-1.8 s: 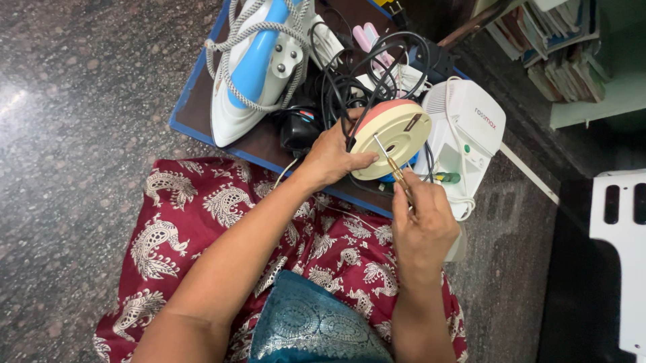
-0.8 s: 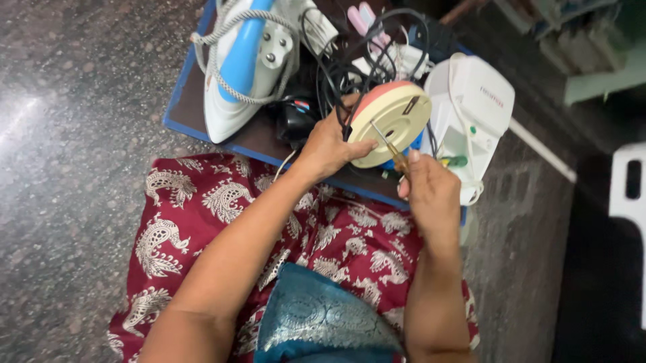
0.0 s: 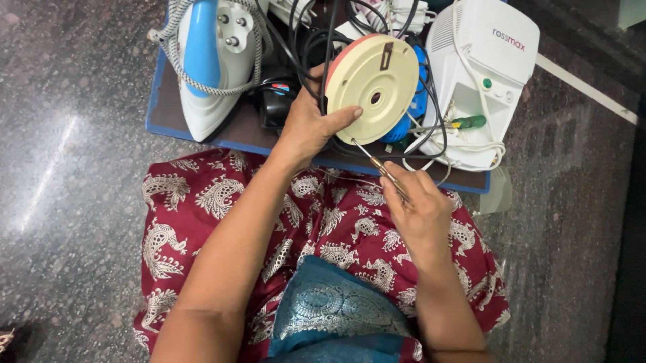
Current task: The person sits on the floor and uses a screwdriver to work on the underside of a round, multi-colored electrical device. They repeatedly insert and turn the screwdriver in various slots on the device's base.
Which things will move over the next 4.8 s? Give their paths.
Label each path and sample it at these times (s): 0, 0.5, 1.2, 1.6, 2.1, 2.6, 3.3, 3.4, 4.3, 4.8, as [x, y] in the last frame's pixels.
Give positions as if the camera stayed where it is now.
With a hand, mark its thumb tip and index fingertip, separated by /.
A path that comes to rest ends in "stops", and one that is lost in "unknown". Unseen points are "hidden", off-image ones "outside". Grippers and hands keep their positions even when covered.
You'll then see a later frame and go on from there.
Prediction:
round cream and pink extension cord reel: [371, 89] [372, 90] [371, 90] [370, 91] [367, 90] [364, 91] [366, 91] [366, 93] [356, 89] [358, 92]
amber-handled screwdriver: [383, 170] [378, 170] [375, 170] [374, 173] [378, 170] [421, 146] [416, 143] [424, 142] [427, 144] [416, 141]
left hand: [360, 113]/[342, 65] [360, 115]/[343, 62] [358, 114]/[339, 64] [360, 116]/[341, 63] [357, 114]/[340, 64] [353, 112]/[337, 65] [354, 116]/[338, 67] [354, 116]/[337, 67] [340, 105]/[325, 72] [346, 109]/[330, 71]
right hand: [383, 180]/[389, 165] [374, 178]/[390, 165] [375, 176]/[384, 171] [370, 177]/[381, 166] [388, 170]/[381, 171] [421, 156]/[431, 141] [412, 154]/[427, 144] [419, 150]/[431, 140] [424, 153]/[433, 135] [416, 151]/[423, 134]

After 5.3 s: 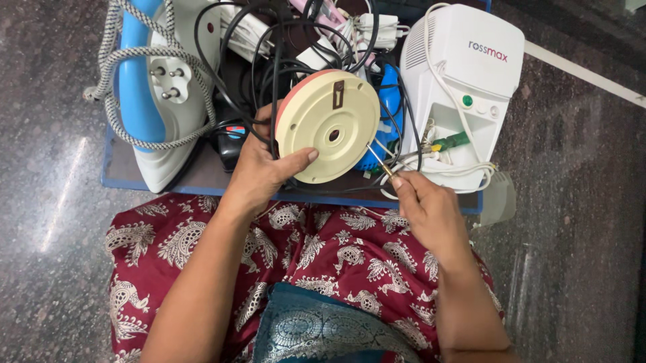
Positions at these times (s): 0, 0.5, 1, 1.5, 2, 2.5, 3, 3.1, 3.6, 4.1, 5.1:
round cream and pink extension cord reel: [328, 126] [328, 127] [330, 133] [328, 135] [329, 135] [329, 133] [331, 134] [332, 133] [333, 138] [328, 133] [327, 136]
amber-handled screwdriver: [391, 174] [392, 172] hidden hidden hidden [401, 135] [422, 139] [407, 139] [402, 141] [391, 135] [377, 155]
right hand: [396, 177]/[398, 182] [400, 175]/[394, 179] [407, 207]/[411, 200] [431, 282]/[428, 276] [458, 272]/[449, 262] [401, 148]/[407, 123] [417, 148]/[427, 122] [411, 152]/[418, 128] [407, 148]/[414, 128] [399, 140]/[393, 138] [378, 171]/[387, 153]

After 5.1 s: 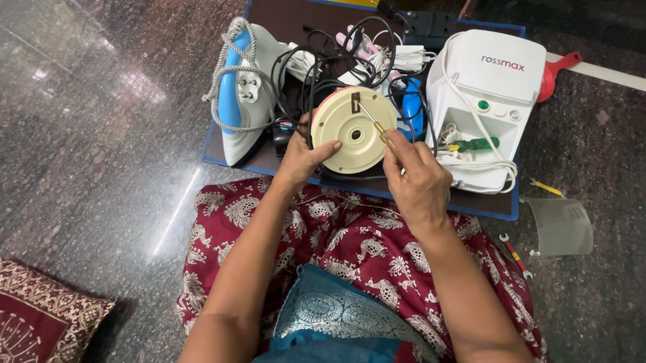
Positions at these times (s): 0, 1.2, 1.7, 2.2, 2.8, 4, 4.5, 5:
amber-handled screwdriver: [384, 134] [381, 125] [378, 116] [398, 126] [389, 123] [378, 104] [383, 99] [384, 103]
left hand: [339, 145]/[330, 113] [341, 150]/[329, 114] [347, 149]/[336, 109] stops
right hand: [386, 149]/[390, 131] [390, 133]/[393, 126] [382, 130]/[389, 114] [406, 120]/[396, 140] [385, 126]/[395, 111] [400, 119]/[382, 101] [409, 115]/[386, 95] [402, 128]/[385, 102]

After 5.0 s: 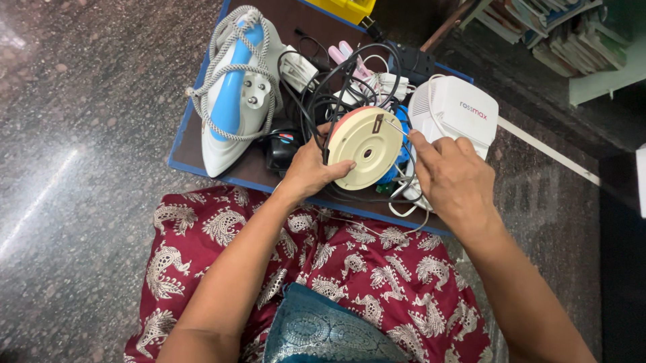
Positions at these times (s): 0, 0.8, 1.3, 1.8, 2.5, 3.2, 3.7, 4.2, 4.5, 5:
amber-handled screwdriver: [408, 135] [405, 134] [400, 128] [403, 135] [404, 144] [401, 132] [397, 131] [404, 139] [391, 176] [366, 160]
right hand: [419, 160]/[412, 135] [417, 161]/[408, 133] [422, 149]/[404, 126] [409, 147]/[405, 130] [407, 155]/[404, 136] [411, 148]/[404, 133] [403, 142]/[400, 130] [411, 137]/[404, 140] [387, 183]/[387, 163] [373, 176]/[368, 159]

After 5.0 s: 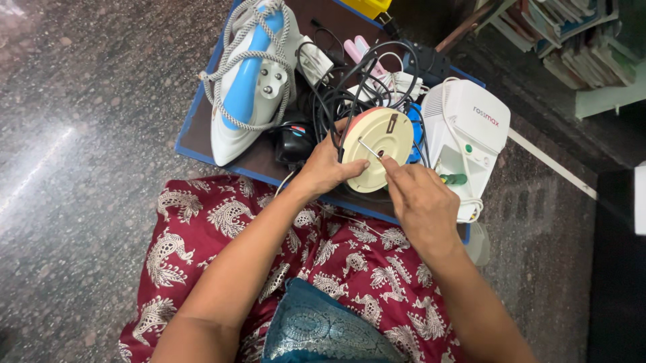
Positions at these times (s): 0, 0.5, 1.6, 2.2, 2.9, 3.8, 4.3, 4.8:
round cream and pink extension cord reel: [376, 149] [375, 149] [374, 146] [363, 141] [359, 145] [362, 145] [360, 144] [349, 137]
amber-handled screwdriver: [382, 159] [381, 156] [380, 160] [390, 210] [373, 204] [367, 205] [363, 206] [410, 186]
left hand: [367, 166]/[356, 120] [367, 165]/[357, 121] [364, 163]/[349, 115] [353, 151]/[344, 119] [350, 161]/[334, 124] [351, 166]/[338, 127] [350, 163]/[337, 127] [338, 147]/[325, 124]
right hand: [387, 176]/[385, 158] [389, 174]/[385, 156] [389, 156]/[378, 162] [388, 217]/[392, 195] [378, 220]/[378, 201] [365, 209]/[365, 193] [369, 215]/[362, 207] [412, 196]/[418, 180]

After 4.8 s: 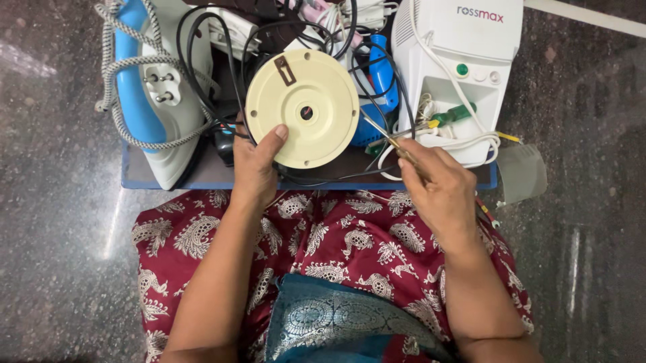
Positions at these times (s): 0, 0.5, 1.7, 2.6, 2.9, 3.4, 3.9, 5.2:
round cream and pink extension cord reel: [302, 108] [305, 113] [316, 116] [316, 115] [320, 119] [321, 122] [321, 121] [307, 115]
amber-handled screwdriver: [397, 147] [389, 150] [389, 147] [383, 148] [406, 134] [377, 117] [384, 124] [364, 190]
left hand: [285, 130]/[270, 102] [288, 134]/[273, 104] [307, 147]/[282, 103] [308, 148]/[286, 104] [311, 151]/[289, 108] [311, 155]/[290, 108] [313, 156]/[287, 104] [297, 141]/[274, 107]
right hand: [404, 159]/[405, 137] [395, 162]/[394, 139] [388, 156]/[395, 144] [392, 154]/[388, 156] [405, 147]/[413, 125] [386, 136]/[385, 112] [393, 118]/[374, 135] [371, 202]/[366, 177]

